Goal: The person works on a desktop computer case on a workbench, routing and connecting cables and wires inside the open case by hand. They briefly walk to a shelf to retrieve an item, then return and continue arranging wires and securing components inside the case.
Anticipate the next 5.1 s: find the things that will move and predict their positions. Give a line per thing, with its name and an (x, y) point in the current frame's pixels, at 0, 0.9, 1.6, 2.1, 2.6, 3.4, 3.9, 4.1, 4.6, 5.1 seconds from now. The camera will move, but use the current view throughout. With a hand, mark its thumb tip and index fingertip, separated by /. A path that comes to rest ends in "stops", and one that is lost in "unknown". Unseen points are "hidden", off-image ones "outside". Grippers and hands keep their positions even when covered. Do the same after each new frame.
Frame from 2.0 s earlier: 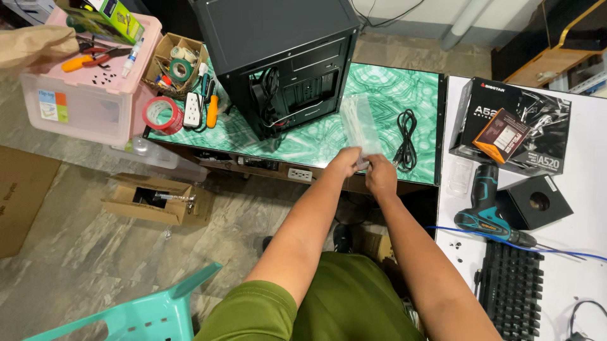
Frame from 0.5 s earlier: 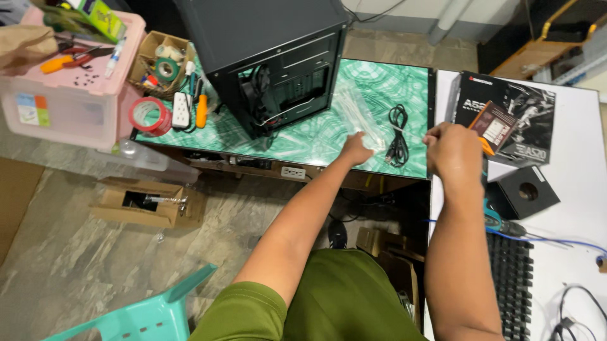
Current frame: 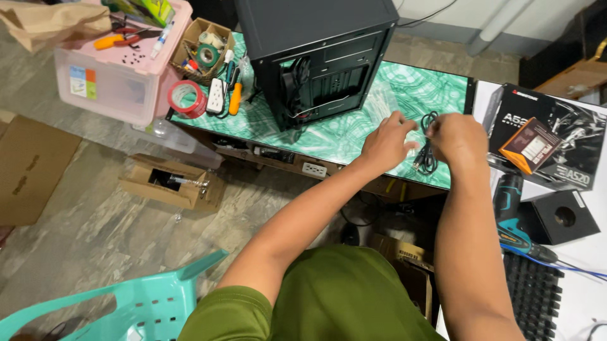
white zip tie: (422, 130) (320, 95) (313, 92) (304, 86) (300, 87) (319, 87) (297, 84) (314, 83) (319, 85) (318, 85)
left hand: (415, 143)/(411, 133) (307, 100)/(287, 100) (303, 91)/(289, 89) (289, 86)/(291, 83) (271, 87)/(273, 84) (285, 92)/(284, 89) (266, 91)/(265, 88) (302, 95)/(299, 90) (319, 93)/(319, 87) (319, 97)/(318, 90)
right hand: (435, 135)/(432, 133) (329, 100)/(326, 107) (318, 96)/(314, 91) (311, 87)/(310, 85) (325, 95)/(324, 88) (340, 88)/(338, 84) (332, 75)/(330, 77) (331, 81)/(331, 78) (332, 90)/(326, 85) (331, 91)/(327, 86)

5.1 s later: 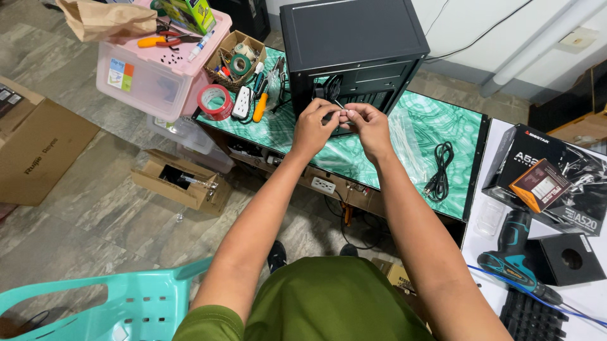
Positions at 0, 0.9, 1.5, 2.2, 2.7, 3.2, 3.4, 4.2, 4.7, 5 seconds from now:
left hand: (338, 115)/(338, 109) (337, 116)/(337, 111) (328, 113)/(327, 108) (331, 107)/(311, 93) (327, 104)/(309, 95) (330, 106)/(312, 94) (323, 103)/(308, 89) stops
right hand: (350, 111)/(346, 107) (346, 110)/(343, 114) (369, 103)/(367, 107) (337, 108)/(339, 111) (341, 116)/(339, 116) (346, 103)/(344, 92) (334, 107)/(337, 109) (335, 111)/(339, 115) (339, 100)/(345, 103) (342, 105)/(348, 109)

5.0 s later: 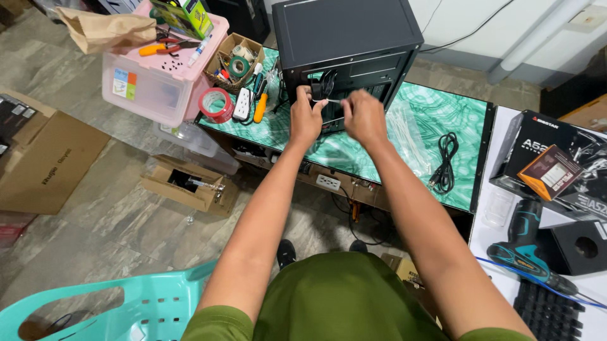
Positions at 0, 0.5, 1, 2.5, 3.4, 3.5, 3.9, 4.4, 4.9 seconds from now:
white zip tie: (337, 119) (337, 119) (327, 122) (322, 123) (335, 122) stops
left hand: (325, 99)/(310, 91) (325, 135)/(308, 118) (315, 126)/(303, 122) (298, 125)/(278, 114) (309, 136)/(297, 127) (307, 144)/(299, 140) (345, 181)/(343, 176) (347, 194)/(345, 189) (355, 194)/(352, 189)
right hand: (342, 101)/(348, 105) (342, 132)/(334, 119) (343, 131)/(335, 123) (323, 129)/(326, 130) (365, 148)/(366, 134) (392, 158)/(395, 151) (417, 186)/(423, 183) (418, 183)/(425, 184) (420, 189)/(425, 192)

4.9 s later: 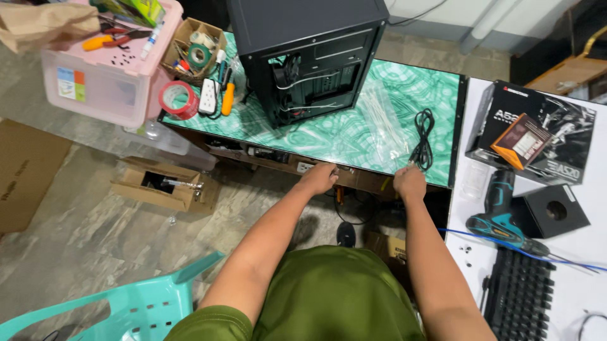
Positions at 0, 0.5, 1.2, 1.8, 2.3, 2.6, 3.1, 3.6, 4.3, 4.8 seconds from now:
white zip tie: (405, 168) (411, 179) (358, 131) (324, 119) (319, 104) (315, 106) (305, 110) (306, 114) (305, 114) (291, 115)
left hand: (337, 178)/(335, 173) (388, 175)/(389, 168) (353, 124)/(356, 123) (317, 118)/(315, 114) (296, 125)/(283, 108) (293, 127)/(284, 110) (286, 121)/(287, 112) (286, 123)/(286, 122) (279, 119)/(279, 117) (283, 122)/(281, 119)
right hand: (400, 166)/(405, 169) (435, 187)/(440, 190) (366, 134)/(364, 131) (331, 125)/(334, 129) (332, 109)/(331, 108) (327, 109)/(329, 108) (319, 108)/(320, 106) (321, 112)/(316, 107) (322, 112)/(321, 108) (309, 110)/(313, 107)

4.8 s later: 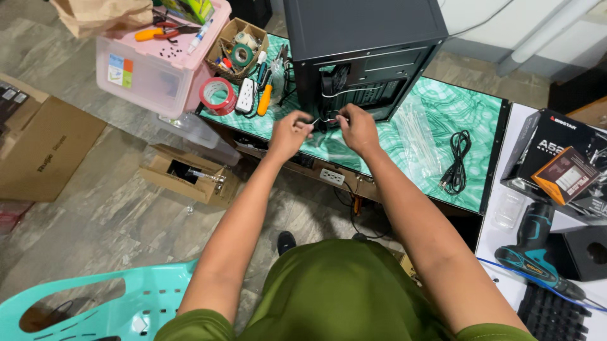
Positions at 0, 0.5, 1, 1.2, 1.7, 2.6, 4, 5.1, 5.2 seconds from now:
white zip tie: (321, 120) (336, 116) (338, 117) (338, 117) (337, 114) (336, 112) (340, 118) (330, 119) (330, 119)
left hand: (312, 127)/(310, 123) (331, 124)/(332, 121) (327, 130)/(334, 123) (332, 124)/(336, 119) (329, 126)/(337, 120) (336, 125)/(339, 119) (329, 125)/(313, 117) (326, 124)/(312, 126) (325, 124)/(312, 126)
right hand: (338, 118)/(342, 115) (347, 119)/(345, 113) (351, 122)/(348, 119) (349, 121)/(347, 118) (347, 122)/(344, 119) (344, 117)/(342, 118) (354, 123)/(358, 105) (341, 121)/(341, 117) (340, 120)/(341, 116)

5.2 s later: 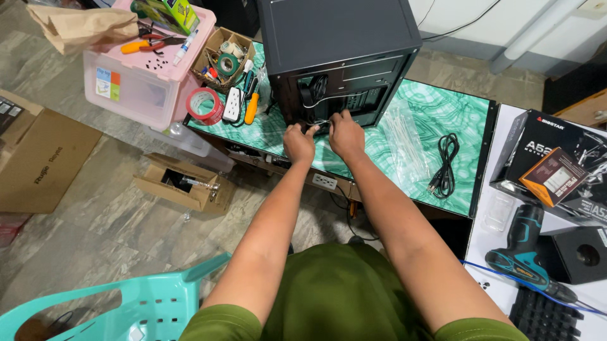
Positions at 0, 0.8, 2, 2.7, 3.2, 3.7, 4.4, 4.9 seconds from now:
right hand: (332, 125)/(332, 121) (335, 136)/(333, 127) (312, 130)/(316, 129) (335, 132)/(343, 126) (317, 133)/(321, 124) stops

